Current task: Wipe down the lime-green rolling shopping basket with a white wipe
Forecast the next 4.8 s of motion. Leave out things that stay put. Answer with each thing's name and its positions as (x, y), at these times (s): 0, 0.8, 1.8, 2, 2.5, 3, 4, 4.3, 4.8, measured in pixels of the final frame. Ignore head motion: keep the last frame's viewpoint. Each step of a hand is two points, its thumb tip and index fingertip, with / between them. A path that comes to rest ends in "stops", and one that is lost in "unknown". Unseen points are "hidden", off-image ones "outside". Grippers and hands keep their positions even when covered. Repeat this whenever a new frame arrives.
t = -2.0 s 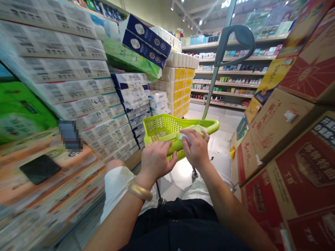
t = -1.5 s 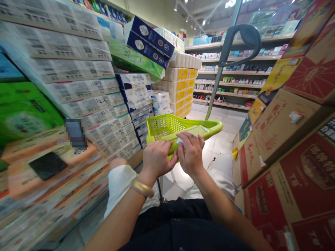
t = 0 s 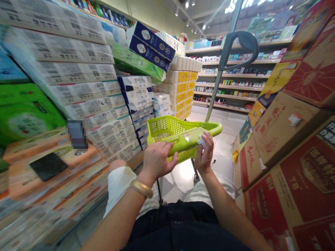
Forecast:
white wipe: (202, 142) (198, 143) (202, 142) (185, 148) (188, 141) (187, 131) (195, 128) (176, 141) (197, 139)
right hand: (201, 146)/(201, 136) (197, 149)/(196, 138) (201, 147)/(200, 137) (188, 152)/(185, 142) (189, 144)/(185, 134) (189, 130)/(183, 129) (194, 130)/(190, 125) (178, 143)/(172, 136) (195, 145)/(195, 133)

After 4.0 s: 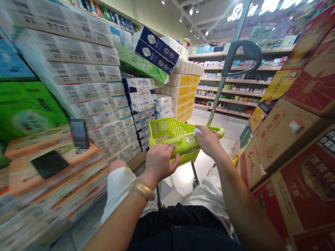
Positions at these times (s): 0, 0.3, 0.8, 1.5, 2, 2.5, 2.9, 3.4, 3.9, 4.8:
white wipe: (197, 131) (178, 144) (199, 142) (191, 147) (201, 139) (192, 133) (195, 132) (189, 134) (193, 134) (177, 140)
right hand: (196, 133)/(192, 128) (180, 145)/(174, 138) (197, 148)/(198, 136) (194, 152)/(191, 140) (202, 143)/(198, 133) (194, 134)/(187, 130) (197, 133)/(190, 129) (191, 135)/(184, 131) (195, 136)/(188, 131) (180, 140)/(174, 135)

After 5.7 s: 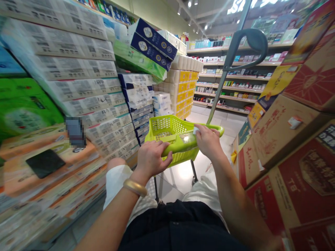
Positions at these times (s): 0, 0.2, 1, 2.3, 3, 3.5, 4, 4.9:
lime-green rolling shopping basket: (177, 135) (175, 133) (177, 135) (178, 137) (173, 130) (172, 129) stops
white wipe: (196, 130) (179, 135) (184, 134) (198, 137) (192, 139) (191, 138) (183, 140) (201, 136)
left hand: (171, 152)/(169, 147) (173, 152)/(171, 147) (172, 152)/(170, 147) (163, 148)/(163, 144) (185, 150)/(186, 133) (182, 151)/(186, 135) (178, 150)/(181, 135) (176, 150)/(181, 135)
right hand: (197, 131)/(192, 126) (183, 135)/(177, 131) (187, 134)/(182, 130) (199, 139)/(194, 131) (196, 142)/(191, 133) (194, 141)/(190, 133) (187, 142)/(183, 133) (201, 138)/(197, 131)

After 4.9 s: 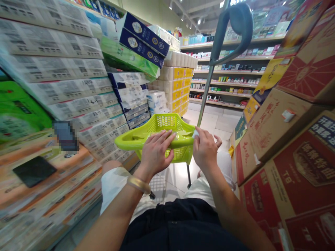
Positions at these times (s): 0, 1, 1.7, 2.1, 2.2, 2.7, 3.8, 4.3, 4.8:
lime-green rolling shopping basket: (164, 129) (163, 129) (161, 130) (164, 130) (165, 130) (157, 131) (160, 135) (162, 136) (163, 134)
white wipe: (196, 134) (185, 136) (176, 141) (194, 134) (192, 136) (179, 145) (182, 143) (184, 145) (190, 143)
left hand: (171, 150)/(176, 135) (169, 150)/(175, 135) (165, 148)/(169, 136) (164, 147)/(169, 136) (163, 146)/(167, 136) (171, 144)/(176, 139) (172, 151)/(173, 153) (169, 148)/(171, 151) (179, 152)/(174, 153)
right hand: (196, 136)/(192, 129) (188, 137)/(183, 130) (180, 142)/(175, 134) (196, 137)/(189, 130) (195, 138)/(189, 131) (180, 149)/(175, 139) (185, 143)/(179, 141) (186, 148)/(180, 142) (190, 146)/(193, 139)

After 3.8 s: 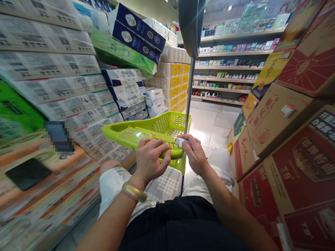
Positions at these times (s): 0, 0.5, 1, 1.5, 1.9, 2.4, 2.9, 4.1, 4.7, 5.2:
white wipe: (180, 142) (182, 144) (189, 141) (189, 110) (188, 104) (187, 98) (180, 104) hidden (173, 119) (174, 110)
left hand: (170, 151)/(171, 152) (167, 148)/(169, 150) (177, 151)/(172, 153) (180, 154)/(171, 159) (178, 153)/(172, 158) (177, 154)/(170, 159) (172, 154)/(165, 160) (165, 154)/(157, 159) stops
right hand: (183, 142)/(177, 140) (184, 147)/(178, 141) (189, 145)/(191, 137) (186, 114)/(195, 100) (187, 102)/(195, 91) (188, 92)/(191, 82) (184, 92)/(182, 87) unknown

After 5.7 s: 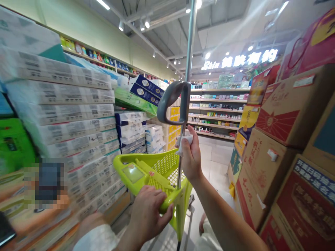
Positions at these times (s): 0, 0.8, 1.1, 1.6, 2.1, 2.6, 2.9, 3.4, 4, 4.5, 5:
lime-green rolling shopping basket: (159, 176) (160, 173) (161, 173) (160, 174) (158, 176) (166, 177) (169, 183) (172, 180) (176, 182) (176, 183) (178, 187)
white wipe: (184, 142) (188, 117) (189, 107) (179, 168) (179, 181) (181, 166) (188, 125) (189, 102) (179, 71) (171, 78) (178, 92)
left hand: (171, 202)/(163, 210) (168, 201)/(162, 208) (170, 201)/(164, 207) (171, 202)/(165, 205) (173, 203)/(167, 207) (169, 172)/(166, 150) (166, 116)/(156, 91) (170, 116)/(161, 93) (170, 119)/(157, 95) (171, 122)/(158, 95) (165, 124)/(163, 102)
right hand: (184, 139)/(188, 128) (184, 113)/(187, 101) (185, 102)/(190, 91) (175, 171)/(180, 154) (175, 184)/(177, 168) (176, 165)/(181, 149) (182, 126)/(189, 112) (187, 93)/(195, 86) (169, 70)/(167, 57) (169, 81)/(154, 63) (179, 100)/(178, 66)

